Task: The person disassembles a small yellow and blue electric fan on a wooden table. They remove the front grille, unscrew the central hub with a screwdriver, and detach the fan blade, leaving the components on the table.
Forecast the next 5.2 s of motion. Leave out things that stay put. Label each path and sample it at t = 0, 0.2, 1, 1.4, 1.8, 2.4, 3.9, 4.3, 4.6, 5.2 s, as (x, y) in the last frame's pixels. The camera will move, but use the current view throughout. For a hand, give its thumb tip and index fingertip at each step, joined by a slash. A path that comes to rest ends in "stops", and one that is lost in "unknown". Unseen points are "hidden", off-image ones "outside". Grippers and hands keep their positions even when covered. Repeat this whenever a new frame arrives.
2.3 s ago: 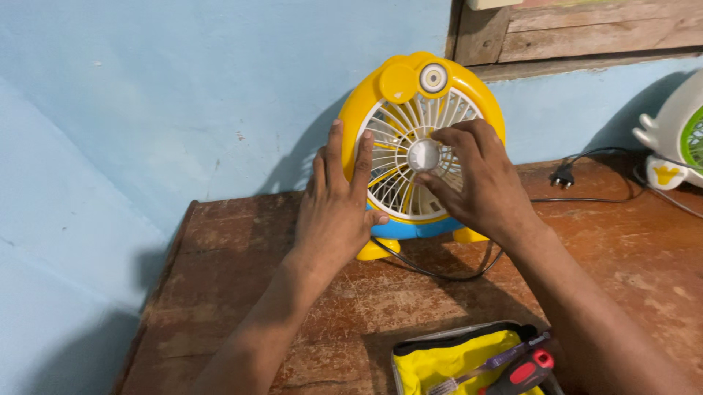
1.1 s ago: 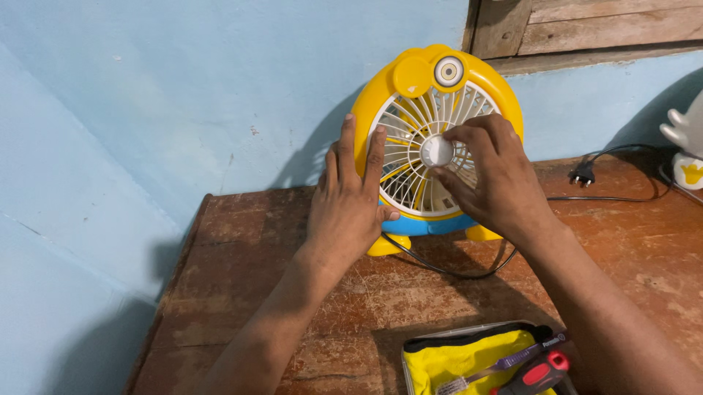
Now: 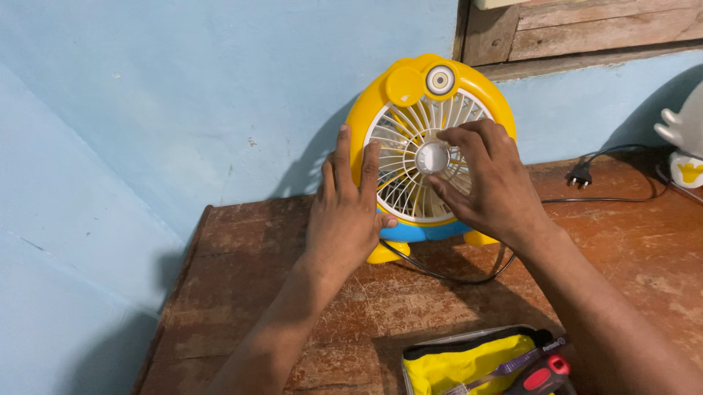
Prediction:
small white grille cap: (432, 158) (432, 158) (430, 158) (430, 159) (430, 157) (430, 156) (426, 158) (427, 161) (431, 160) (460, 136)
right hand: (433, 180)/(446, 134) (435, 180)/(440, 142) (436, 179)/(437, 142) (435, 181)/(439, 139) (436, 180)/(436, 140) (433, 179)/(442, 130) (432, 182)/(441, 132) (434, 183)/(439, 131) (431, 182)/(440, 149) (461, 150)/(458, 139)

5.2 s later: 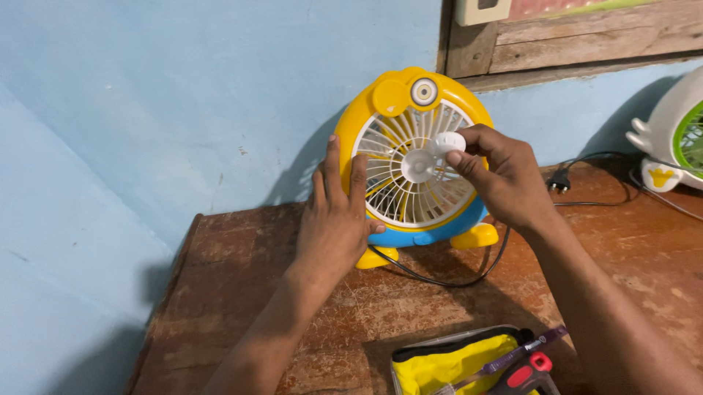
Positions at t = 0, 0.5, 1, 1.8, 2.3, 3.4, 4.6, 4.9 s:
small white grille cap: (447, 145) (486, 209) (530, 253) (528, 259) stops
round white fan grille: (416, 166) (416, 166) (416, 166) (420, 164) (420, 162) (422, 165) (440, 177) (459, 182)
left hand: (385, 228)/(357, 154) (385, 225)/(361, 160) (387, 225)/(368, 159) (386, 226)/(364, 161) (390, 224)/(369, 161) (381, 227)/(362, 158) (374, 223)/(375, 157) (390, 227)/(374, 152)
right hand: (448, 158)/(445, 148) (502, 220)/(496, 203) (545, 273)/(531, 255) (469, 189)/(477, 169) (476, 179)/(481, 172) (474, 184)/(478, 175) (497, 189)/(498, 176) (516, 194)/(517, 180)

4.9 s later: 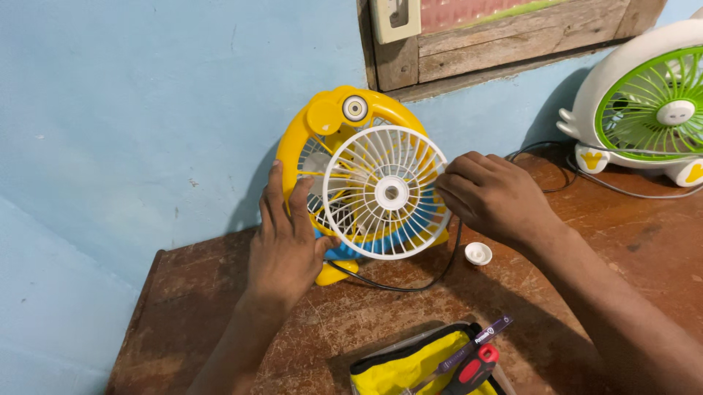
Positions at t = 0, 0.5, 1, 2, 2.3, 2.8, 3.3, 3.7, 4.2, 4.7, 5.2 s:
small white grille cap: (478, 253) (478, 253) (478, 253) (478, 253) (478, 253) (478, 253) (481, 229) (501, 205) (501, 207) (501, 207) hidden
round white fan grille: (391, 192) (454, 195) (523, 158) (478, 144) stops
red and black screwdriver: (469, 372) (469, 372) (469, 372) (469, 372) (469, 372) (469, 372) (469, 372) (469, 372) (458, 306) (446, 238) (434, 168)
left hand: (334, 243)/(305, 175) (337, 243)/(300, 173) (336, 242)/(300, 173) (337, 237)/(305, 179) (338, 237)/(307, 177) (341, 236)/(310, 179) (340, 236)/(311, 179) (346, 239)/(315, 187) (338, 246)/(310, 214) (338, 248)/(307, 198) (347, 247)/(335, 194)
right hand: (443, 197)/(441, 184) (503, 202)/(503, 192) (555, 187)/(567, 180) (491, 169)/(502, 167) (492, 172)/(502, 167) (478, 209)/(476, 202) (480, 237)/(466, 223) (499, 215)/(498, 184) (463, 383)/(461, 377) (465, 383)/(451, 371) (457, 175)/(457, 154)

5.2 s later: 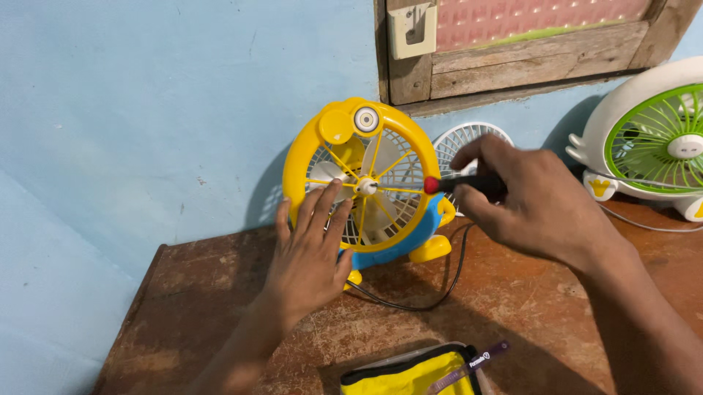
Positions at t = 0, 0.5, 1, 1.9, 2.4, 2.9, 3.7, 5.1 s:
red and black screwdriver: (445, 184) (436, 163) (418, 171) (403, 183) (408, 180) (406, 172) hidden (400, 185)
left hand: (352, 256)/(345, 202) (374, 208)/(366, 182) (368, 204)/(365, 180) (373, 198)/(366, 179) stops
right hand: (467, 193)/(469, 173) (436, 166)/(457, 143) (415, 181)/(432, 150) (410, 198)/(407, 168) (411, 188)/(421, 160) (401, 183)/(418, 155) (406, 200)/(406, 185) (426, 205)/(417, 183)

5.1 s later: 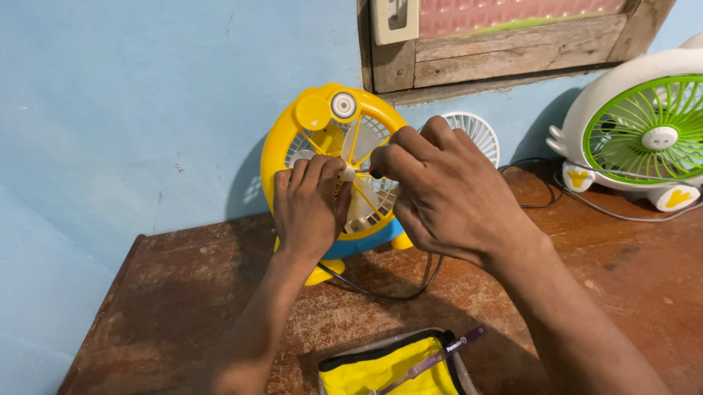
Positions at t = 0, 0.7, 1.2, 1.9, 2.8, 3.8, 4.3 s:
red and black screwdriver: (376, 171) (368, 176) (376, 178) (385, 168) (366, 182) (370, 178) (396, 164)
right hand: (401, 191)/(392, 169) (370, 195)/(371, 169) (379, 196)/(366, 136) (390, 178)/(395, 152) (378, 197)/(354, 154) (382, 187)/(374, 168) (404, 168)/(402, 153)

